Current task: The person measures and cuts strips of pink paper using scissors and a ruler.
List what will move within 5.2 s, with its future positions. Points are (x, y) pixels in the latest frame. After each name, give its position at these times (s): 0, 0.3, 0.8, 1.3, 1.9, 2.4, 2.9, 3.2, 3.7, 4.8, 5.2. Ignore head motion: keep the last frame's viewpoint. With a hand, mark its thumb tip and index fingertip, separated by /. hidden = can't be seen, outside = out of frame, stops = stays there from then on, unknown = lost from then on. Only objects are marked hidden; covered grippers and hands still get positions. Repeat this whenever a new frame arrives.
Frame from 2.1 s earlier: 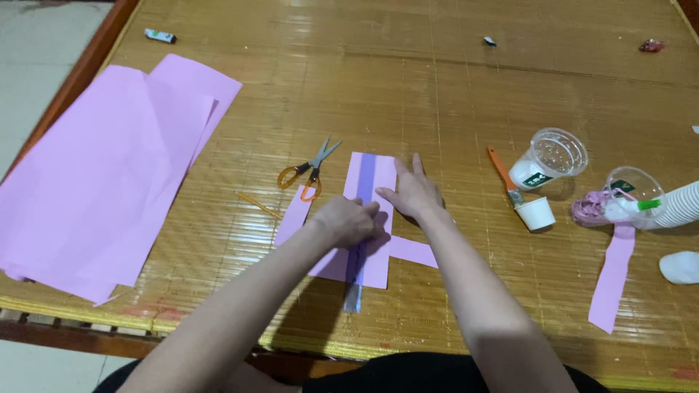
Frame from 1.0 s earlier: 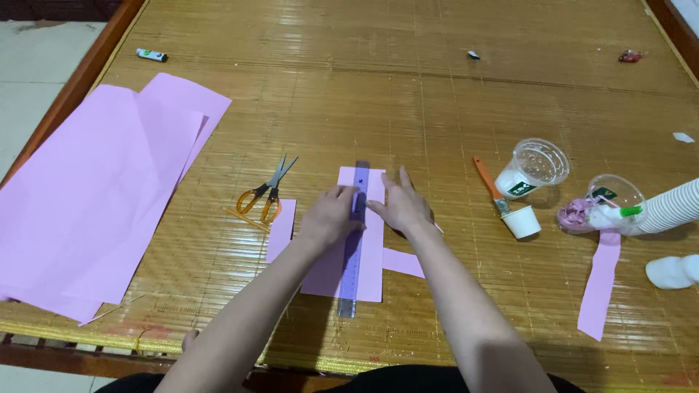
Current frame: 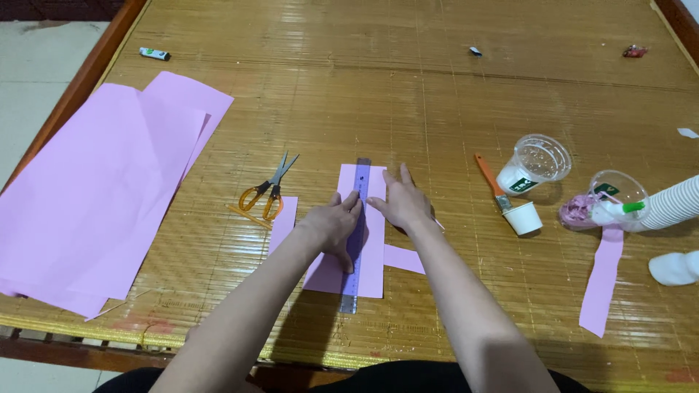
clear purple ruler: (356, 231) (356, 231) (356, 232) (358, 233) (359, 231) (360, 232) (359, 235) (347, 220) (320, 220) (360, 197) (395, 161)
left hand: (345, 277)/(357, 198) (346, 277)/(357, 197) (346, 279)/(354, 200) (348, 278)/(356, 199) (347, 274)/(356, 199) (351, 278)/(359, 198) (351, 278)/(372, 213) (333, 259)/(361, 230) (327, 242)/(324, 237) (346, 160)/(353, 146) (369, 191)/(356, 161)
right hand: (367, 202)/(387, 169) (366, 202)/(386, 166) (364, 205)/(378, 167) (366, 204)/(376, 172) (368, 193)/(380, 163) (376, 189)/(391, 161) (376, 195)/(374, 166) (374, 198)/(374, 167) (375, 195)/(382, 168) (381, 165)/(377, 164) (385, 158)/(382, 157)

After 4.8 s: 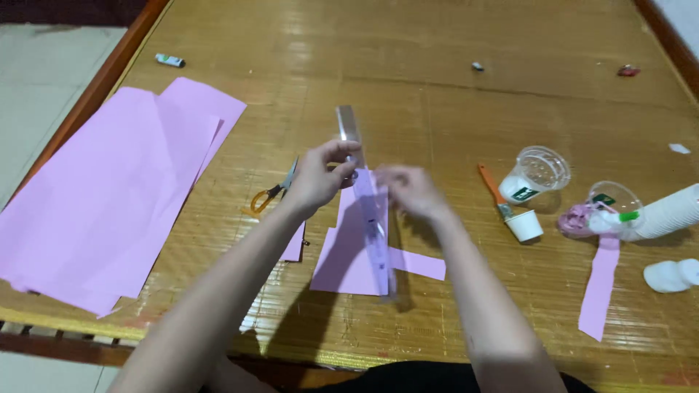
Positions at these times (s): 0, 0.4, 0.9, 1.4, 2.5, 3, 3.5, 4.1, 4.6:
clear purple ruler: (366, 199) (400, 164) (385, 167) (362, 207) (356, 231) stops
left hand: (353, 162)/(359, 149) (374, 193)/(362, 164) (322, 168)/(316, 160) (363, 217)/(351, 183) (348, 272)/(355, 200) stops
right hand: (386, 168)/(381, 167) (390, 161)/(387, 160) (468, 159)/(472, 153) (368, 242)/(371, 237) (368, 226)/(378, 195) (367, 227)/(376, 193) (367, 226)/(377, 192) (367, 212)/(379, 182) (364, 190)/(382, 167)

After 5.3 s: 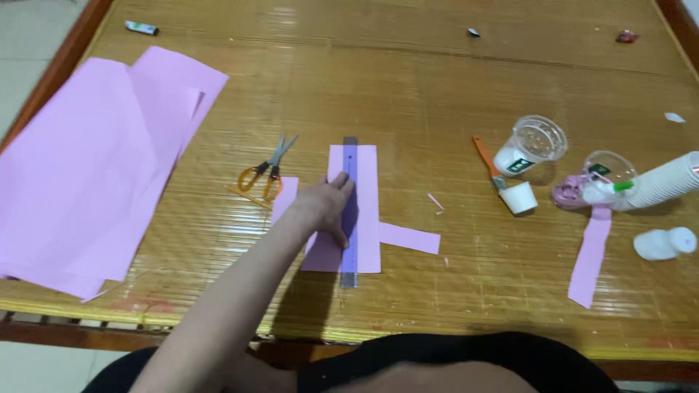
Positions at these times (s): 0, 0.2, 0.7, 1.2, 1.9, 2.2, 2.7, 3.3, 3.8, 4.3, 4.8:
right hand: (314, 245)/(296, 235) (334, 232)/(318, 229) (354, 195)/(342, 201) (366, 167)/(375, 149) (364, 169)/(376, 148) (365, 172)/(370, 153) (362, 204)/(368, 167) (364, 205)/(373, 154) (368, 211)/(373, 151) (368, 209)/(365, 161) (360, 164)/(364, 152)

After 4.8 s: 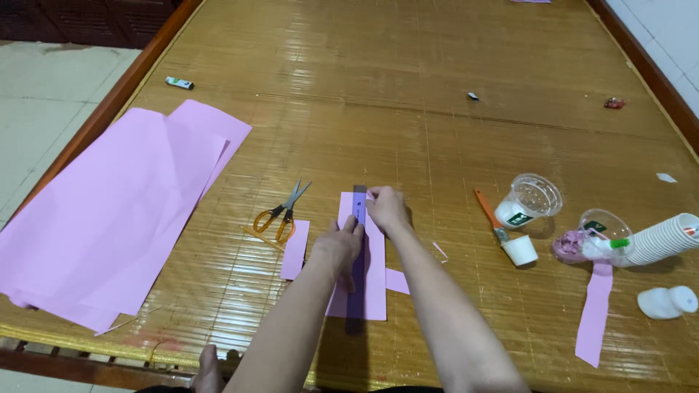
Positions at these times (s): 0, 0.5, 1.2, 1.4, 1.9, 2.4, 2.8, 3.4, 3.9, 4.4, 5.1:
right hand: (366, 202)/(369, 191) (369, 190)/(370, 192) (380, 211)/(375, 198) (378, 213)/(374, 198) (377, 208)/(372, 190) (367, 221)/(368, 189) (367, 220)/(374, 189) (368, 221)/(372, 193) (368, 221)/(373, 188) (374, 207)/(375, 193) (375, 207)/(378, 192)

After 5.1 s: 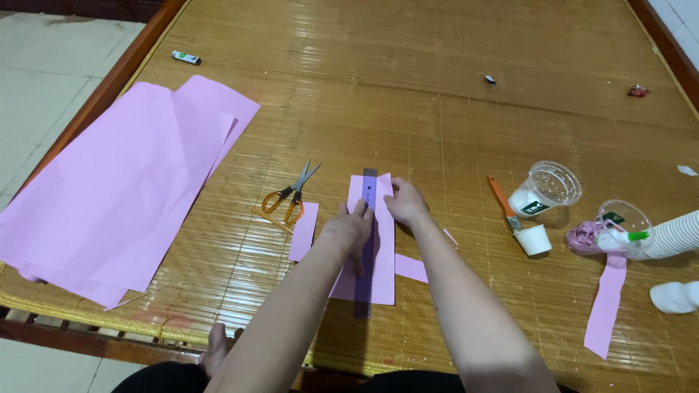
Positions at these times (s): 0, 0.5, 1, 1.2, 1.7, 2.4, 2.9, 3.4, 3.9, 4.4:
left hand: (357, 280)/(368, 206) (357, 280)/(369, 206) (357, 280)/(368, 207) (357, 281)/(368, 207) (357, 281)/(367, 206) (357, 280)/(367, 206) (358, 277)/(368, 204) (358, 277)/(368, 204) (358, 278)/(368, 204) (356, 277)/(372, 251)
right hand: (384, 197)/(388, 182) (386, 198)/(389, 183) (386, 182)/(390, 180) (388, 182)/(390, 180) (390, 184)/(393, 185) (388, 187)/(392, 190) (390, 189)/(392, 192) (388, 190)/(391, 193) (386, 192)/(391, 192) (384, 210)/(391, 210)

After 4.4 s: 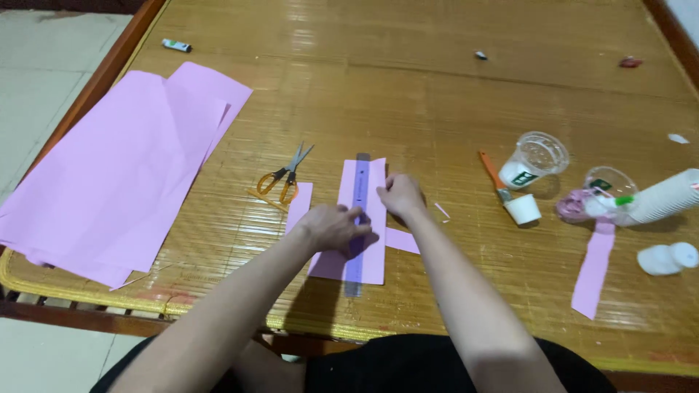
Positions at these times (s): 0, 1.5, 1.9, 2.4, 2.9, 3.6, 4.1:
clear purple ruler: (358, 223) (326, 141) (312, 147) (335, 152) (347, 163) (351, 144) (329, 156)
left hand: (352, 253)/(368, 227) (275, 116)/(270, 117) (271, 123)/(276, 131) (340, 188)/(342, 182) (339, 196)/(344, 193) (297, 156)/(284, 130) (337, 172)/(330, 152)
right hand: (379, 189)/(386, 190) (425, 170)/(411, 168) (385, 183)/(383, 182) (356, 204)/(352, 202) (358, 196)/(351, 188) (415, 157)/(424, 155) (345, 219)/(349, 197)

